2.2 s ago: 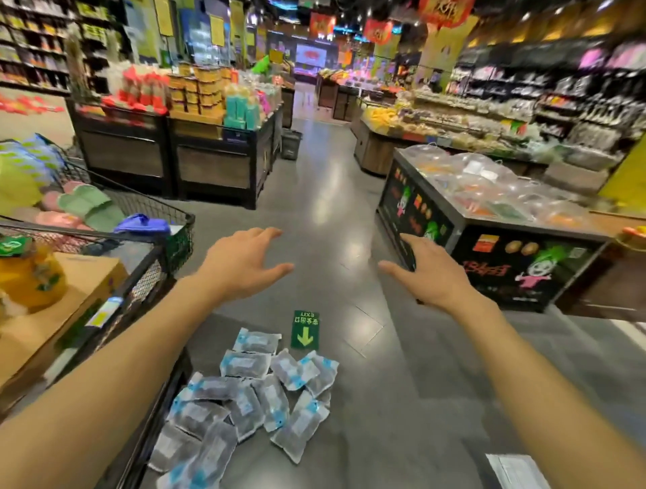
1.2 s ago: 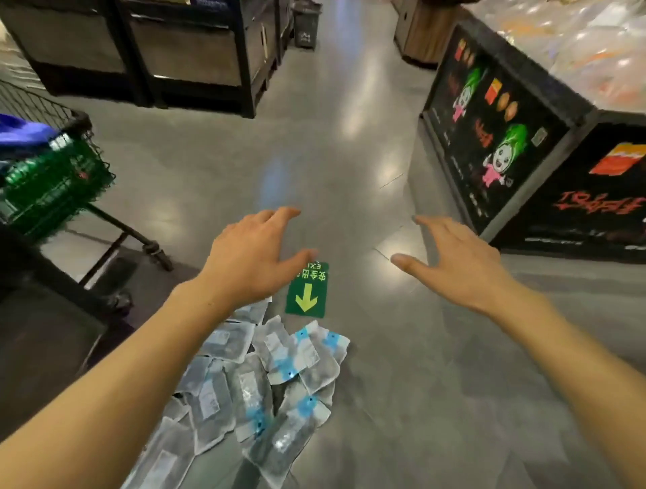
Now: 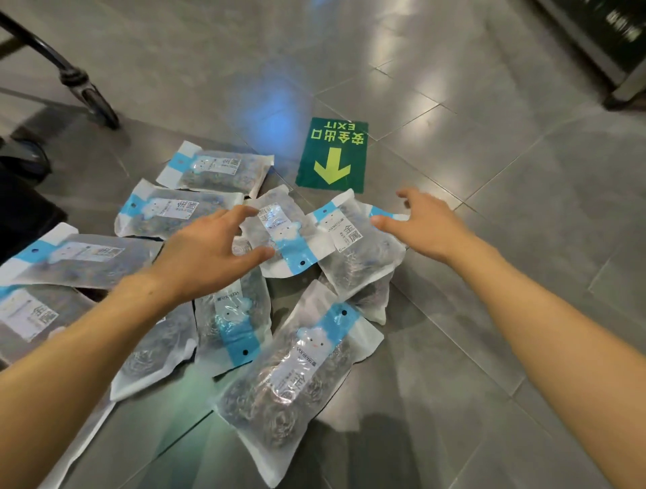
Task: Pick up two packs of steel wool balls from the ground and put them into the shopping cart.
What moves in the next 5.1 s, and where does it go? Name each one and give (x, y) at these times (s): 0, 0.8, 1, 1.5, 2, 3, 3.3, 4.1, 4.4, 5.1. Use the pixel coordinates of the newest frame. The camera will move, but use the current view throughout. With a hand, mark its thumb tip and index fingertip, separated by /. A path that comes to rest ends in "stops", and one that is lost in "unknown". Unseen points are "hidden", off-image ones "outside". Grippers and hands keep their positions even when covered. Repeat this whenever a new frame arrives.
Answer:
pack of steel wool balls: (353, 245) (350, 239) (374, 232) (410, 245) (403, 266) hidden hidden hidden hidden hidden
pack of steel wool balls: (300, 378) (300, 378) (300, 378) (309, 383) (315, 388) hidden hidden hidden hidden hidden
left hand: (280, 250)/(258, 216) (277, 314)/(263, 283) (303, 336)/(282, 319) (319, 380)/(281, 338) (327, 382)/(312, 345) unknown
right hand: (369, 219)/(399, 194) (342, 256)/(361, 249) (370, 253)/(380, 241) (405, 268)/(409, 256) (398, 287)/(403, 270) unknown

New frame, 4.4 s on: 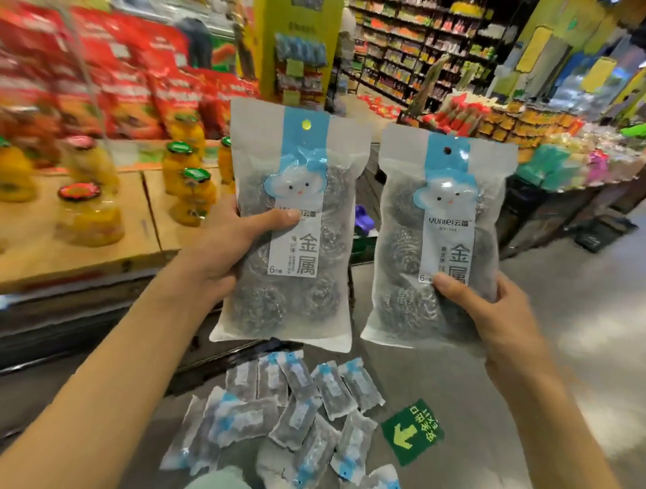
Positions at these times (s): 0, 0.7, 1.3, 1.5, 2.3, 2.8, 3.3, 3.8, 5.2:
pack of steel wool balls: (439, 240) outside hidden hidden hidden hidden hidden outside hidden
pack of steel wool balls: (293, 227) outside hidden hidden hidden hidden hidden hidden hidden
left hand: (299, 218)/(294, 195) outside unknown
right hand: (438, 283)/(441, 265) outside/(29, 330) unknown

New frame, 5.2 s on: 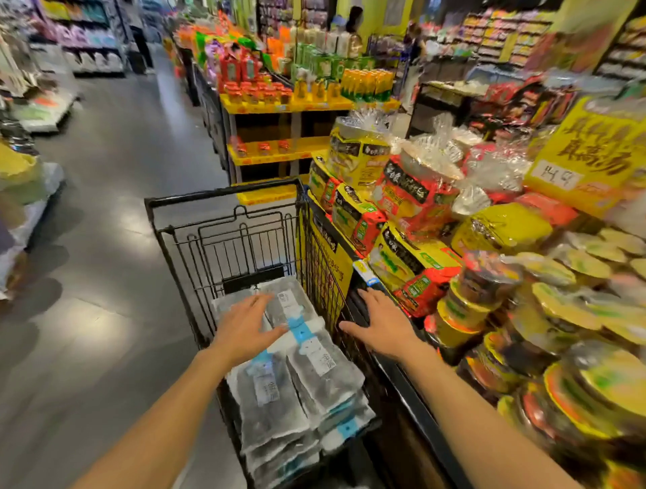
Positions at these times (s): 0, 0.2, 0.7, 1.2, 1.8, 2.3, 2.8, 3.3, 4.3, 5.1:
left hand: (291, 324)/(273, 289) (335, 353)/(327, 304) outside unknown
right hand: (335, 318)/(360, 288) (373, 361)/(412, 318) outside unknown

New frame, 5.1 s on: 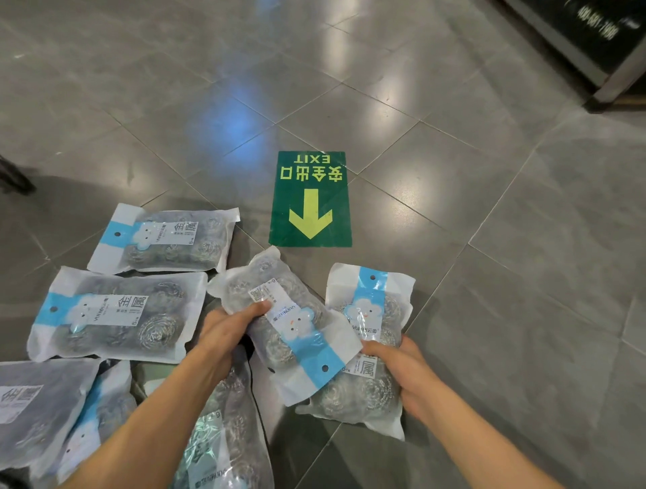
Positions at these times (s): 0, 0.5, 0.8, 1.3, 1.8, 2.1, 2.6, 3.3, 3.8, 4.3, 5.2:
pack of steel wool balls: (363, 348) (385, 324) (400, 288) hidden hidden hidden hidden hidden hidden hidden hidden
pack of steel wool balls: (288, 323) (274, 331) (263, 303) hidden hidden hidden hidden hidden hidden hidden hidden
left hand: (273, 308)/(262, 308) (267, 309)/(261, 289) (272, 282)/(257, 257) unknown
right hand: (350, 349)/(365, 334) (380, 332)/(384, 308) (400, 306)/(400, 277) unknown

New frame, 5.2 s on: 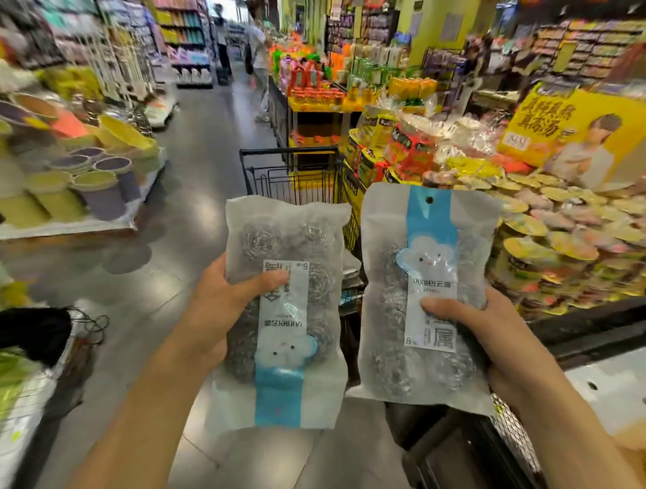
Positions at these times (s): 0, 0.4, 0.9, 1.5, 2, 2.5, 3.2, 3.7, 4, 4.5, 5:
pack of steel wool balls: (427, 297) (418, 225) (368, 169) (335, 151) (328, 177) (322, 212) (318, 221) (318, 195) (318, 195) (318, 195) hidden
pack of steel wool balls: (283, 313) (321, 237) (302, 181) (291, 164) (292, 182) (292, 219) (291, 225) (293, 198) (293, 198) (293, 198) hidden
left hand: (286, 278)/(276, 256) (319, 217)/(305, 203) (304, 167)/(294, 164) (289, 156)/(282, 154) (291, 176)/(286, 174) (292, 211)/(284, 211) (289, 219)/(275, 211) (300, 186)/(286, 181) (317, 163)/(307, 156) (377, 177)/(392, 170) (525, 343)/(598, 327)
right hand: (426, 304)/(420, 275) (415, 232)/(410, 216) (370, 174)/(368, 167) (337, 155)/(336, 152) (328, 177)/(331, 177) (320, 212)/(324, 212) (317, 218)/(329, 213) (319, 181)/(329, 184) (330, 171)/(347, 163) (384, 187)/(429, 184) (563, 448)/outside

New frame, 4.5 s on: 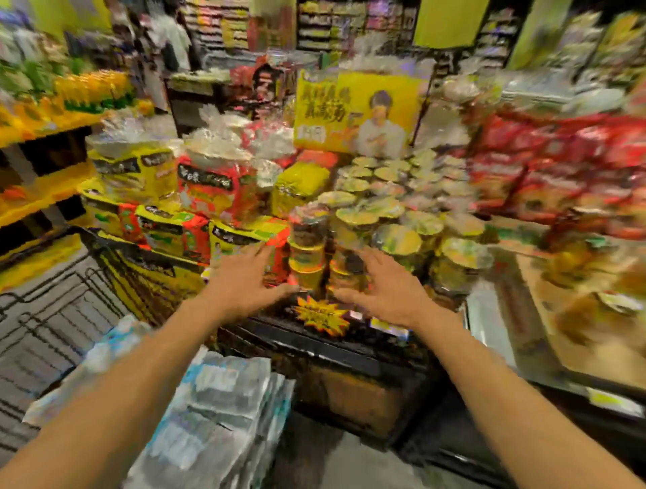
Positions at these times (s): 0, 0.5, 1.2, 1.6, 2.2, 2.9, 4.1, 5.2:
left hand: (307, 285)/(276, 244) outside unknown
right hand: (327, 292)/(354, 243) outside unknown

